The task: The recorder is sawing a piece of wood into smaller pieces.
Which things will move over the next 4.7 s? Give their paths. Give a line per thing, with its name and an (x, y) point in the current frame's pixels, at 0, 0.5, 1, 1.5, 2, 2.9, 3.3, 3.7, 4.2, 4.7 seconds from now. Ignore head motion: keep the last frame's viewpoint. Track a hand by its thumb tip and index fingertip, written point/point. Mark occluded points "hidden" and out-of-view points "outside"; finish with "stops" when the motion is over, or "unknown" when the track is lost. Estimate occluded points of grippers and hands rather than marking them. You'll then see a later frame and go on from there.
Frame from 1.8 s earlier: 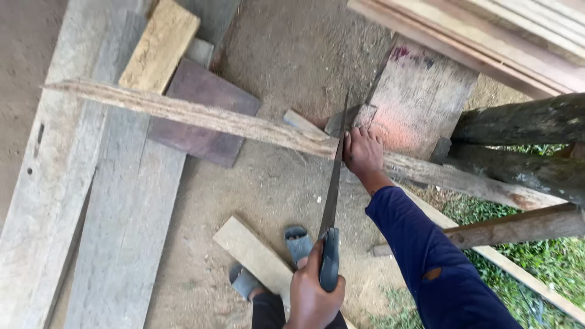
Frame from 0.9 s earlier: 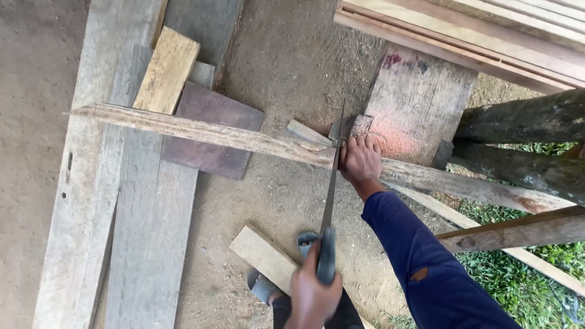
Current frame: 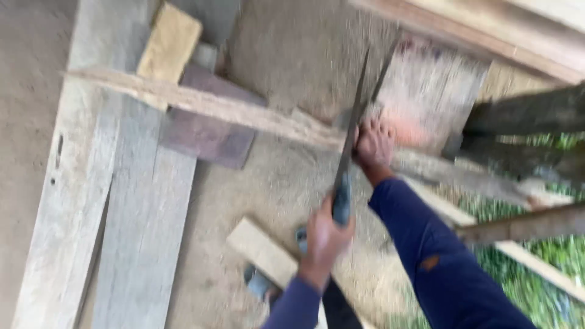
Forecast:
handsaw with dark handle: (349, 143) (350, 139) (345, 157) (334, 213) (352, 127) (352, 143) (342, 164) (332, 222) (342, 200) (340, 198)
long weathered wooden beam with pointed end: (315, 135) (316, 132) (318, 132) (321, 133) (320, 122) (324, 124) (325, 131) (331, 137) stops
left hand: (351, 214)/(337, 191) (351, 202)/(339, 176) (343, 230)/(330, 203) (329, 293)/(317, 263) (349, 192)/(338, 170) (347, 211)/(337, 186) (336, 238)/(325, 210) (336, 297)/(316, 266) (347, 276)/(328, 244) (339, 286)/(323, 252)
right hand: (355, 125)/(362, 126) (355, 125)/(364, 126) (357, 125)/(365, 125) (358, 125)/(366, 125) (353, 150)/(369, 124) (375, 149)/(381, 122) (373, 156)/(379, 131) (375, 151)/(379, 132) (372, 154)/(377, 133) (373, 156)/(376, 137)

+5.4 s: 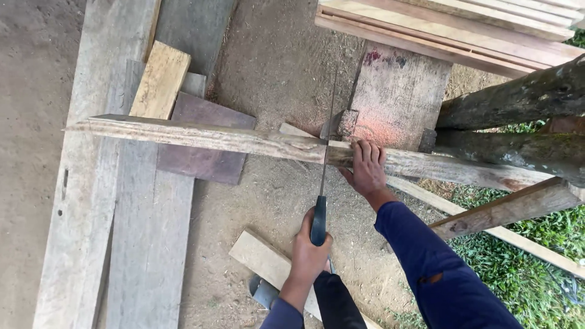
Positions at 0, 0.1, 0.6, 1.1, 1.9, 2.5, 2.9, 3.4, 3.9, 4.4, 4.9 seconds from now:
handsaw with dark handle: (324, 163) (326, 160) (327, 163) (324, 172) (325, 158) (316, 205) (321, 185) (324, 147) (319, 202) (323, 176) (316, 212)
long weathered wooden beam with pointed end: (311, 150) (310, 148) (311, 146) (315, 142) (304, 131) (302, 130) (303, 131) (303, 122) (311, 136) stops
left hand: (328, 233)/(314, 206) (331, 231)/(316, 202) (329, 238)/(314, 210) (324, 238)/(311, 209) (319, 239)/(308, 210) (306, 292)/(296, 260) (317, 268)/(305, 237) (320, 240)/(306, 211) (313, 279)/(302, 251) (319, 255)/(307, 223) (305, 301)/(297, 267)
right hand: (338, 167)/(357, 142) (338, 168)/(356, 145) (344, 174)/(348, 138) (341, 163)/(353, 136) (339, 138)/(343, 123) (336, 125)/(340, 126) (336, 134)/(339, 122) (338, 138)/(342, 122) (338, 129)/(342, 128) (342, 159)/(348, 130) (344, 153)/(351, 129)

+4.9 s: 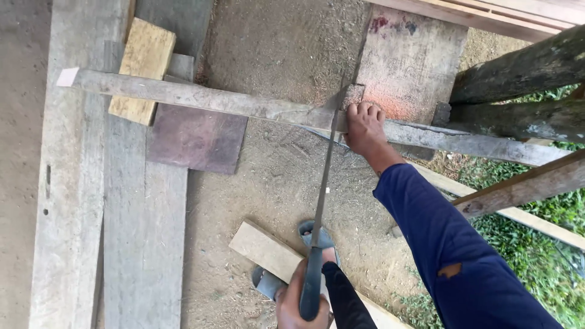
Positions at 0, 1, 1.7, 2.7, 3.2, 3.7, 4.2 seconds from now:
handsaw with dark handle: (322, 196) (308, 197) (312, 198) (328, 179) (331, 171) (326, 198) (335, 128)
long weathered wooden beam with pointed end: (314, 116) (307, 127) (313, 133) (305, 122) (293, 113) (293, 114) (300, 117)
left hand: (314, 293)/(303, 256) (306, 295)/(293, 260) (305, 294)/(295, 263) (327, 268)/(315, 236) (328, 267)/(316, 236) (316, 292)/(307, 263) (333, 224)/(322, 193)
right hand: (347, 136)/(354, 110) (350, 154)/(353, 113) (359, 142)/(357, 121) (341, 122)/(344, 115) (345, 120)/(349, 105) (340, 111)/(347, 111) (340, 117)/(347, 111)

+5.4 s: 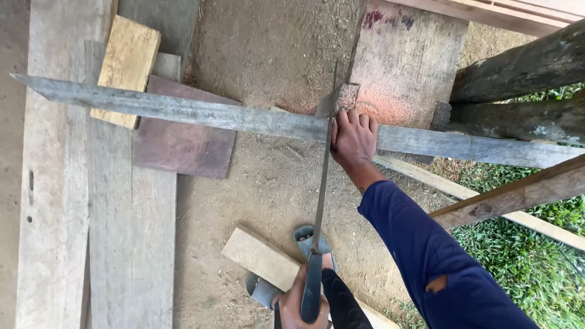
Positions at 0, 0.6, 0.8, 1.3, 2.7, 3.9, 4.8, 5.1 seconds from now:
handsaw with dark handle: (322, 194) (328, 139) (319, 192) (322, 175) (330, 124) (327, 134) (330, 153) (329, 147)
long weathered wooden beam with pointed end: (294, 126) (293, 125) (297, 125) (301, 128) (297, 131) (301, 129) (307, 134) (310, 130)
left hand: (317, 297)/(308, 259) (323, 237)/(312, 207) (313, 283)/(306, 250) (318, 267)/(308, 237) (326, 203)/(317, 176) (324, 230)/(313, 202) (334, 237)/(317, 207) (332, 228)/(318, 202)
right hand: (334, 122)/(341, 121) (335, 122)/(342, 122) (335, 121)/(342, 120) (335, 122)/(340, 119) (329, 152)/(335, 119) (335, 144)/(345, 117) (343, 141)/(343, 119) (344, 143)/(344, 125)

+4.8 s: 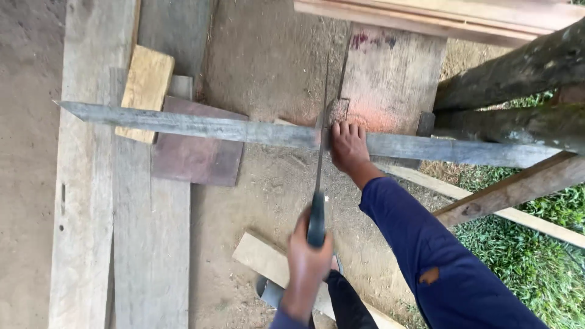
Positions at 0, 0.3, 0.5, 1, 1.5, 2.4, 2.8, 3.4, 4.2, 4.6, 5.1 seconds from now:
handsaw with dark handle: (320, 154) (320, 147) (325, 119) (323, 124) (320, 159) (313, 210) (322, 132) (326, 109) (323, 128) (318, 182) (327, 114)
left hand: (326, 227)/(310, 201) (325, 220)/(312, 198) (329, 191)/(316, 167) (334, 194)/(320, 169) (328, 239)/(314, 213) (311, 303)/(299, 266) (331, 200)/(317, 179) (330, 182)/(320, 163) (327, 203)/(315, 182) (325, 255)/(311, 228) (333, 187)/(321, 166)

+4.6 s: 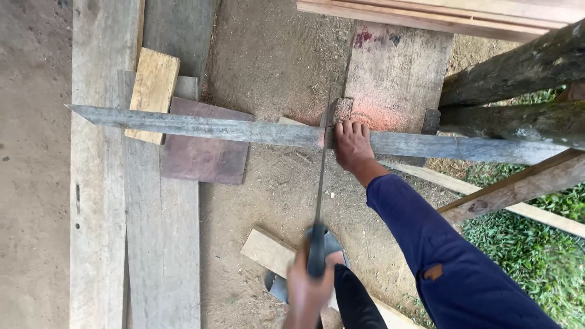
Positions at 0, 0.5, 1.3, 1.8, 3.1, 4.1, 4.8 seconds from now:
handsaw with dark handle: (321, 185) (328, 119) (331, 109) (320, 191) (315, 225) (326, 122) (324, 136)
left hand: (328, 257)/(314, 231) (335, 190)/(323, 169) (331, 183)/(321, 164) (322, 268)/(307, 240) (311, 315)/(302, 283) (330, 192)/(319, 172) (326, 204)/(314, 186)

